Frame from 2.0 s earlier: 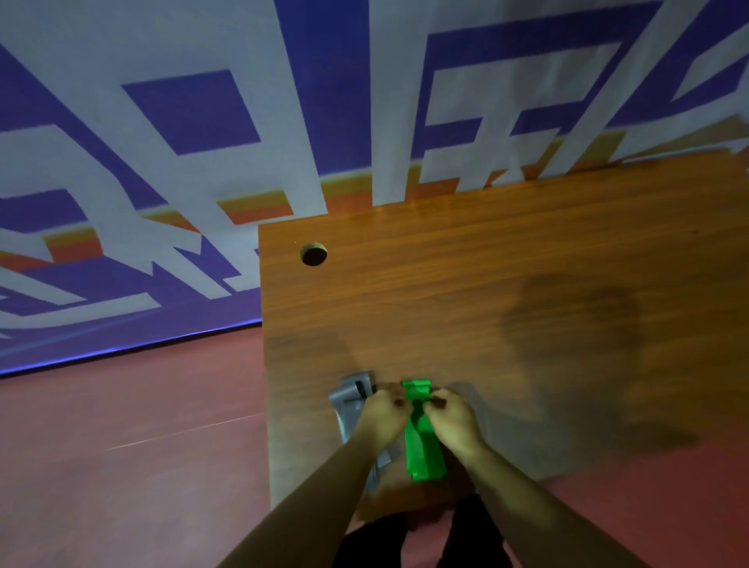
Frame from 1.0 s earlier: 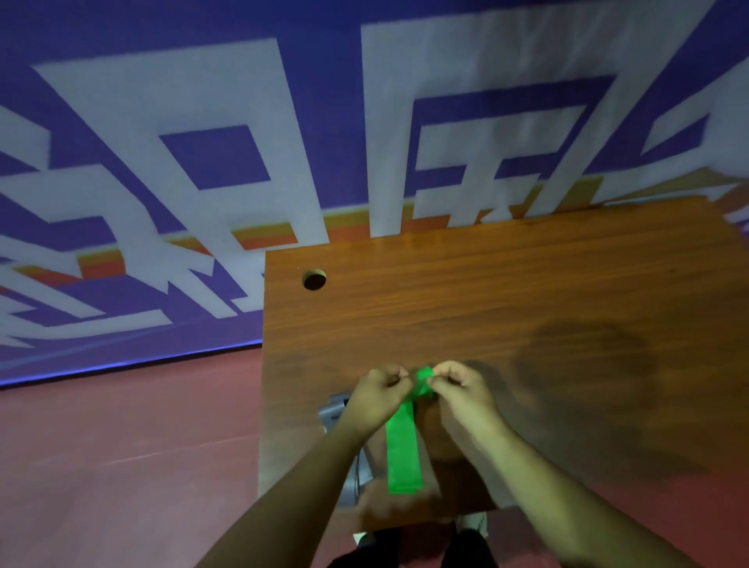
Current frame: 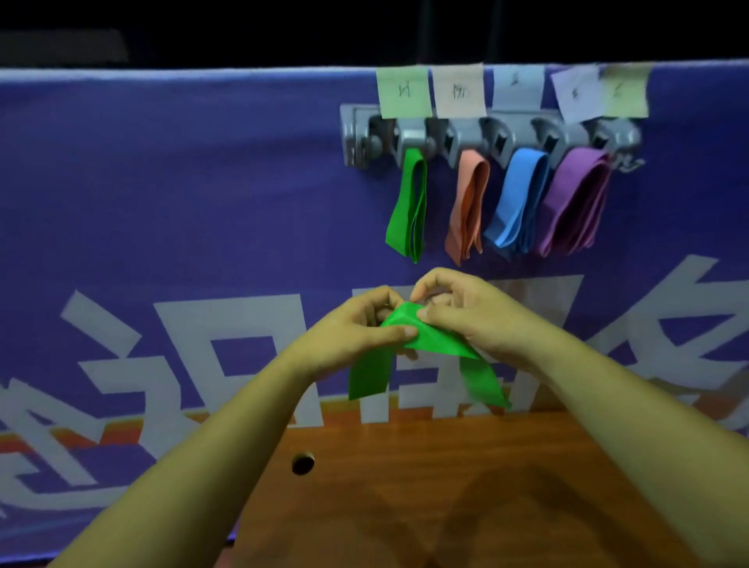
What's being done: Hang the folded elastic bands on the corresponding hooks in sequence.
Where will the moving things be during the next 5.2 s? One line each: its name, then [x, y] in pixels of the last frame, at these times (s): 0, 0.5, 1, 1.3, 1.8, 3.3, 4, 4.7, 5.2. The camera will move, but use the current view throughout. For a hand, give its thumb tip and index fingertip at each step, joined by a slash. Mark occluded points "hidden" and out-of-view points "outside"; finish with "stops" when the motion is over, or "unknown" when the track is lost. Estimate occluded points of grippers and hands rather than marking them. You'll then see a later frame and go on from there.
green elastic band: [424, 333] [418, 222] [414, 130] [418, 146] [415, 184] hidden hidden [410, 205] [410, 205]
green elastic band: outside outside outside outside outside outside outside [367, 498] [405, 343]
left hand: [415, 329]/[411, 321] [416, 238]/[404, 216] [395, 138]/[395, 135] [395, 149]/[394, 146] [404, 181]/[410, 152] outside outside [388, 477]/[392, 478] [408, 316]/[401, 307]
right hand: [411, 316]/[410, 303] [436, 230]/[429, 220] [429, 132]/[427, 130] [434, 143]/[428, 140] [440, 176]/[422, 167] outside outside [392, 479]/[387, 478] [413, 322]/[411, 323]

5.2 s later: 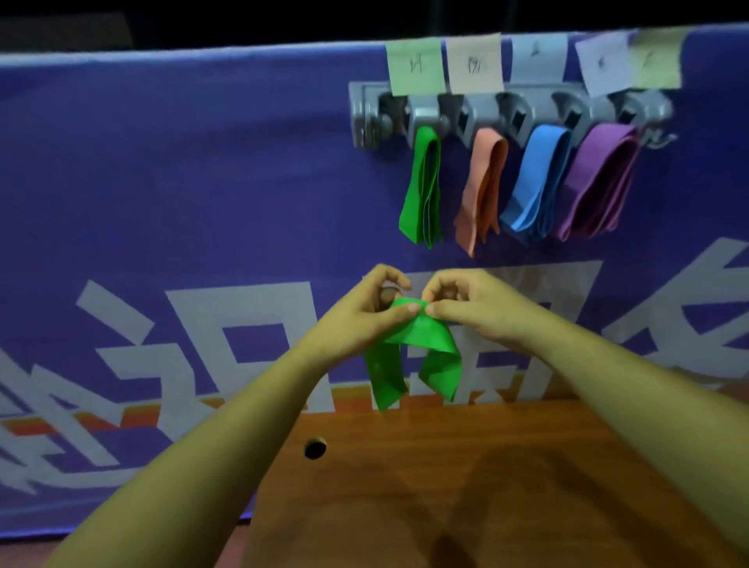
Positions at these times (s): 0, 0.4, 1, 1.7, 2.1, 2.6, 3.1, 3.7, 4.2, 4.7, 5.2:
green elastic band: [417, 331] [424, 213] [418, 123] [427, 147] [429, 170] [425, 184] [419, 197] stops
gray elastic band: outside outside outside outside outside outside outside outside outside outside [335, 566]
left hand: [420, 304]/[412, 294] [418, 192]/[417, 192] [425, 139]/[413, 115] [404, 151]/[413, 125] [418, 154]/[420, 134] [416, 159]/[422, 135] [384, 293]/[388, 282] [290, 558]/outside outside outside [323, 556]/[331, 531]
right hand: [424, 309]/[423, 310] [419, 238]/[420, 208] [442, 119]/[437, 115] [451, 142]/[438, 133] [443, 152]/[433, 136] [437, 151]/[422, 135] [434, 278]/[433, 269] outside outside outside [331, 537]/[325, 538]

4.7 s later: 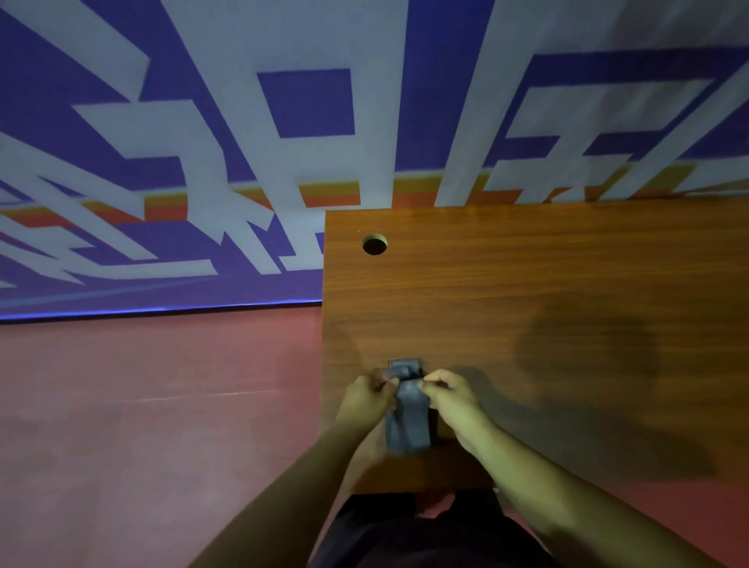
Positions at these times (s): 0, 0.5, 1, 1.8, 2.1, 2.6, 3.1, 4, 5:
gray elastic band: [408, 410] [490, 360] outside hidden hidden hidden outside outside outside
left hand: [394, 381]/[395, 397] [465, 345]/[468, 323] [709, 201]/[696, 197] unknown
right hand: [420, 383]/[422, 392] [477, 329]/[471, 331] outside unknown

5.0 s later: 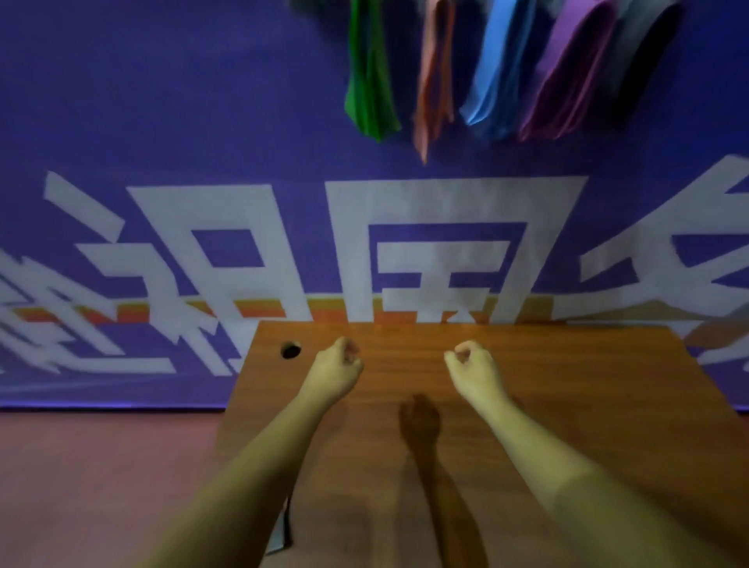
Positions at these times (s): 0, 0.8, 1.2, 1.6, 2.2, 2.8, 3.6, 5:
gray elastic band: [279, 529] [260, 498] [259, 497] [248, 459] [338, 381] [602, 200] outside [674, 17]
left hand: [359, 359]/[357, 352] [239, 480]/[248, 470] [241, 475]/[244, 467] [247, 458]/[258, 432] [335, 361]/[338, 361] [586, 215]/[579, 195] outside [672, 7]/outside
right hand: [446, 356]/[453, 355] [269, 488]/[282, 473] [270, 479]/[270, 478] [255, 449]/[253, 450] [340, 413]/[340, 368] [608, 204]/[609, 189] outside [692, 2]/outside

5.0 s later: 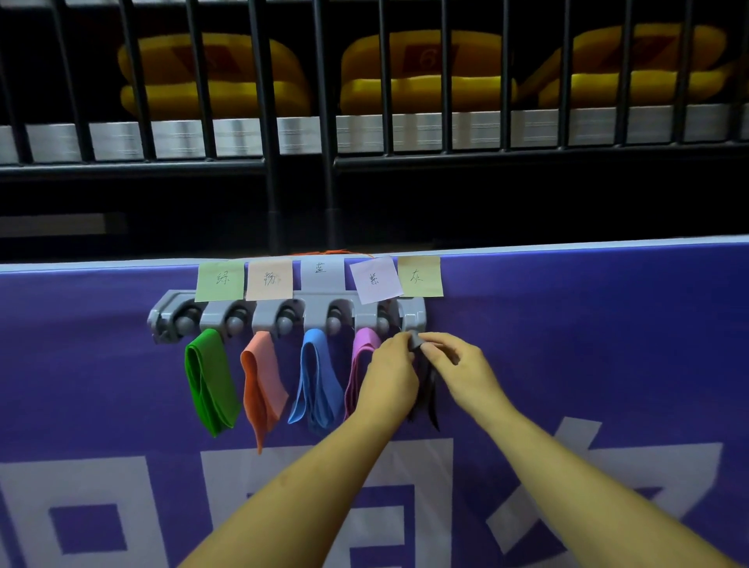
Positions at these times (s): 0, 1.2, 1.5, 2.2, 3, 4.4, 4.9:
gray elastic band: outside outside outside outside outside outside [419, 376]
left hand: [409, 350]/[421, 335] outside outside outside outside outside/[319, 549] [414, 381]/[401, 370]
right hand: [423, 346]/[417, 335] outside outside outside outside outside/[326, 551] [431, 380]/[432, 376]

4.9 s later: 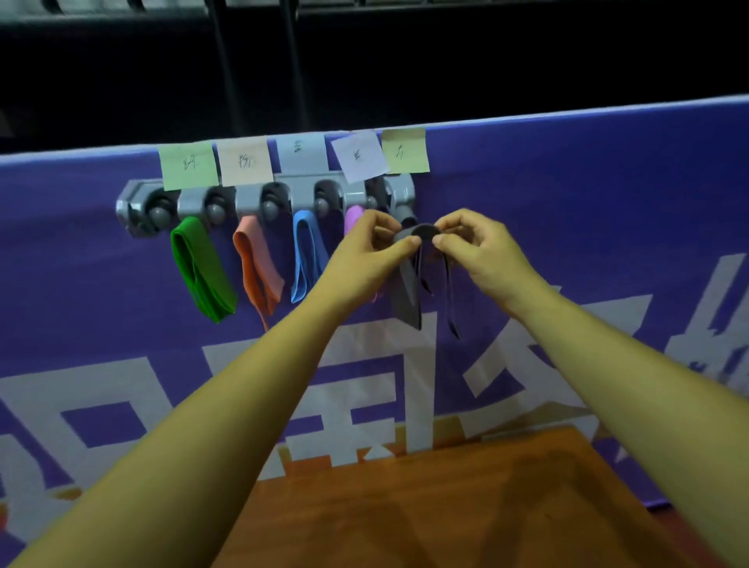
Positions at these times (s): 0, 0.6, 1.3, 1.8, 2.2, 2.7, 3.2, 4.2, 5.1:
gray elastic band: [421, 234] [411, 203] [408, 216] [412, 234] [416, 252] [409, 255] stops
left hand: [417, 239]/[402, 233] [407, 205]/[386, 204] [405, 219]/[401, 202] [410, 216]/[396, 205] [392, 218]/[397, 216] [398, 286]/[396, 266] [240, 460]/[245, 446] outside outside
right hand: [432, 238]/[433, 234] [420, 198]/[418, 198] [417, 214]/[415, 205] [418, 211]/[413, 207] [420, 216]/[413, 221] [415, 273]/[412, 270] [331, 436]/[340, 424] outside outside

